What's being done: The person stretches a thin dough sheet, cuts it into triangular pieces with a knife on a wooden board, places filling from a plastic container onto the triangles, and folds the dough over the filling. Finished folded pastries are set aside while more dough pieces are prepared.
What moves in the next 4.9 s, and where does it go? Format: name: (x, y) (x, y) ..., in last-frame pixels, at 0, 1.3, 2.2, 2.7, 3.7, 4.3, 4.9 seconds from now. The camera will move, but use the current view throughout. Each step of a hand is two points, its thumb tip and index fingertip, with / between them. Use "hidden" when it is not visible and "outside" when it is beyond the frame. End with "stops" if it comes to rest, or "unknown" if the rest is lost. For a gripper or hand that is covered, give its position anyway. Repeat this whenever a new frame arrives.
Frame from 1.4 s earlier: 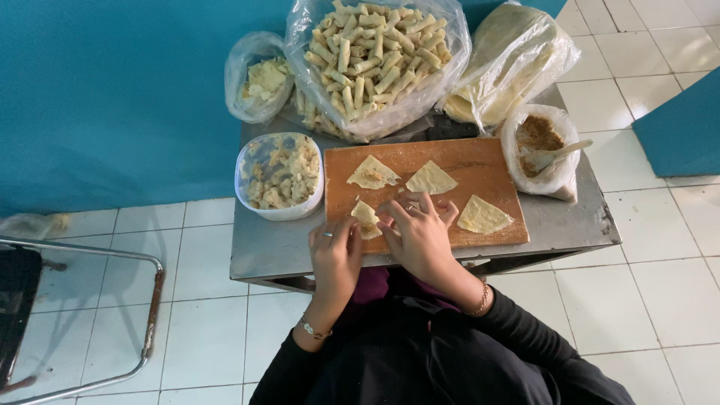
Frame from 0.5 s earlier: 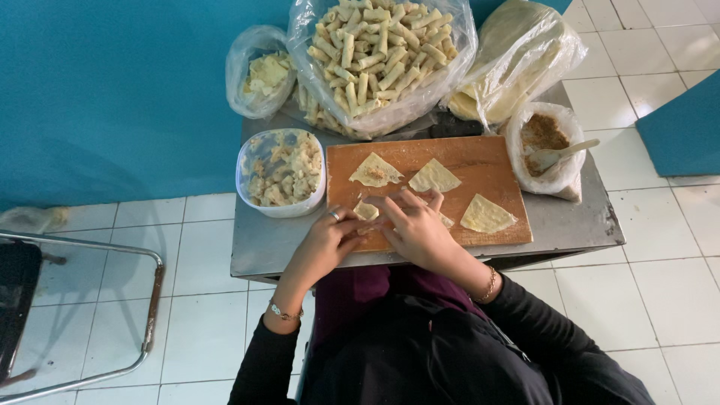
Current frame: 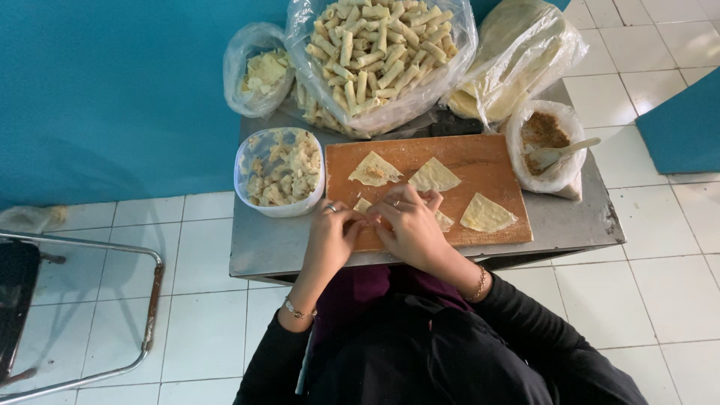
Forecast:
triangular dough wrapper: (363, 209) (361, 208) (356, 200) (353, 196) hidden hidden hidden
triangular dough wrapper: (443, 222) (443, 222) (443, 222) (443, 222) (418, 217) stops
left hand: (362, 223)/(363, 220) (362, 224)/(362, 215) (352, 215)/(349, 196) (333, 208)/(335, 190) (400, 233)/(392, 225) (418, 231)/(419, 212) (421, 240)/(419, 217)
right hand: (377, 226)/(372, 216) (370, 222)/(365, 213) (375, 214)/(360, 190) (365, 203)/(357, 189) (435, 225)/(442, 218) (431, 226)/(436, 198) (433, 237)/(429, 203)

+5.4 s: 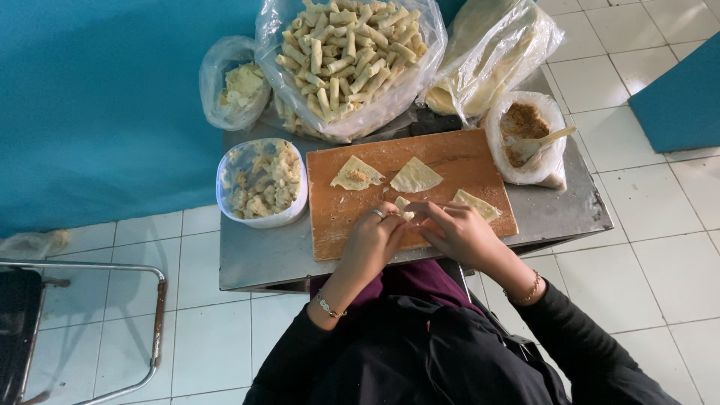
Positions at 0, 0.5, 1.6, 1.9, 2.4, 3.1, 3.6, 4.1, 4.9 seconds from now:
triangular dough wrapper: (405, 210) (401, 210) (400, 207) (397, 207) (395, 201) (386, 192) (405, 53) hidden hidden
left hand: (404, 227)/(401, 221) (404, 227)/(398, 217) (399, 220)/(403, 207) (396, 225)/(395, 213) (392, 218)/(393, 202) (376, 204)/(373, 187) (357, 213)/(357, 198) (369, 214)/(367, 205) (368, 216)/(367, 208)
right hand: (418, 231)/(410, 206) (417, 227)/(410, 218) (409, 224)/(409, 214) (410, 221)/(404, 212) (411, 214)/(405, 204) (395, 197)/(388, 186) (421, 119)/(421, 71) (545, 154)/(585, 131) (546, 123)/(555, 131)

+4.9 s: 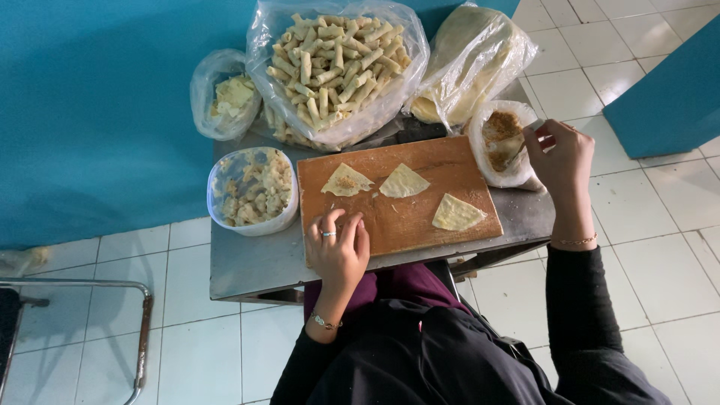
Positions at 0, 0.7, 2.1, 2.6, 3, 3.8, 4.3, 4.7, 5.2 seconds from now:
pale plastic spoon: (522, 146) (529, 137) (484, 195) (486, 195) (488, 194) (429, 156) stops
left hand: (358, 224)/(358, 216) (359, 224)/(359, 217) (439, 234)/(456, 210) (438, 237)/(453, 216) (437, 242)/(452, 223) (385, 198)/(402, 173) (378, 197)/(401, 172) (378, 205)/(397, 181) (380, 210)/(397, 184)
right hand: (526, 131)/(535, 138) (546, 127)/(549, 131) (498, 188)/(493, 187) (502, 192)/(495, 187) (504, 188)/(499, 187) (437, 146)/(439, 154) stops

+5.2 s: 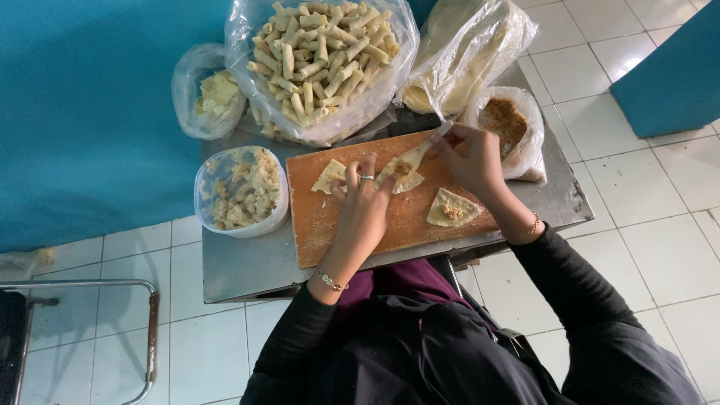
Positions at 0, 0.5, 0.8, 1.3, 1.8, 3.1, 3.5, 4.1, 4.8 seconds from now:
pale plastic spoon: (423, 149) (523, 121) (521, 133) stops
left hand: (377, 203)/(394, 176) (400, 183)/(389, 182) (436, 223)/(417, 222) (436, 223)/(427, 216) (438, 219)/(441, 200) (448, 228)/(446, 215) (453, 212)/(442, 212) (454, 217)/(446, 205) (438, 212)/(447, 194)
right hand: (432, 138)/(434, 141) (540, 114)/(539, 111) (522, 158)/(549, 129) (474, 214)/(481, 204) (465, 215)/(474, 199) (465, 214)/(455, 192) (465, 208)/(462, 201) (462, 214)/(460, 203) (456, 208)/(456, 201)

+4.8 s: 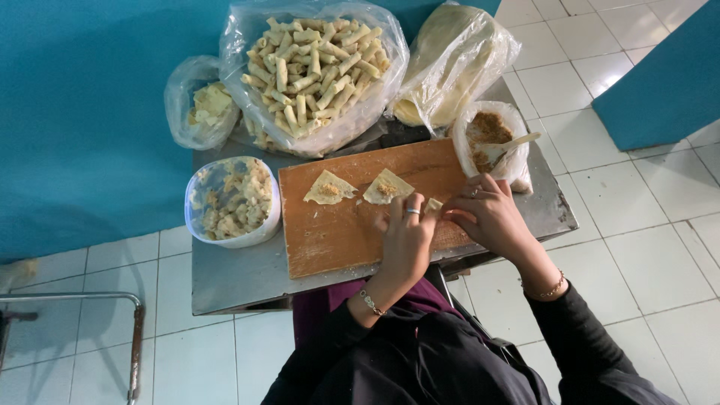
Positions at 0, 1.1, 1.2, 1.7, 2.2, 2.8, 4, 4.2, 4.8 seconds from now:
triangular dough wrapper: (435, 207) (435, 201) (435, 202) (433, 201) (433, 203) (430, 198) (425, 192) (430, 193) (377, 161)
left hand: (429, 222)/(438, 204) (426, 220)/(425, 218) (426, 224)/(424, 229) (424, 219)/(424, 219) (423, 208)/(423, 194) (341, 219)/(339, 203) (410, 205)/(420, 187) (407, 208)/(420, 188) (349, 207)/(349, 197)
right hand: (446, 218)/(446, 211) (449, 214)/(444, 207) (447, 215)/(445, 206) (446, 212)/(437, 202) (444, 213)/(438, 201) (443, 207)/(435, 198) (452, 205)/(425, 186) (437, 199)/(433, 184) (386, 162)/(387, 152)

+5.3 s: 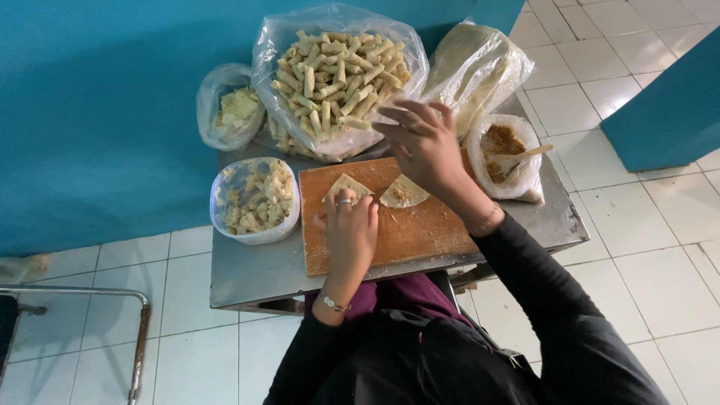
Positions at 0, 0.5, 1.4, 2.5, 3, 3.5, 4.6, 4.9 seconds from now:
triangular dough wrapper: (357, 123) (354, 177) (354, 177) (354, 177) hidden hidden hidden hidden
triangular dough wrapper: (403, 194) (403, 192) (405, 192) (401, 188) (404, 188) (401, 183) (398, 176) (395, 173)
left hand: (376, 207)/(370, 199) (381, 199)/(380, 198) (391, 199)/(402, 180) (397, 194)/(396, 187) (399, 196)/(393, 193) (394, 195)/(388, 191) (388, 184)/(386, 185) (384, 175)/(375, 180)
right hand: (391, 137)/(378, 128) (418, 201)/(428, 194) (410, 202)/(407, 171) (411, 196)/(406, 190) (414, 200)/(410, 188) (405, 193)/(406, 190) (415, 191)/(404, 178) (415, 186)/(405, 175)

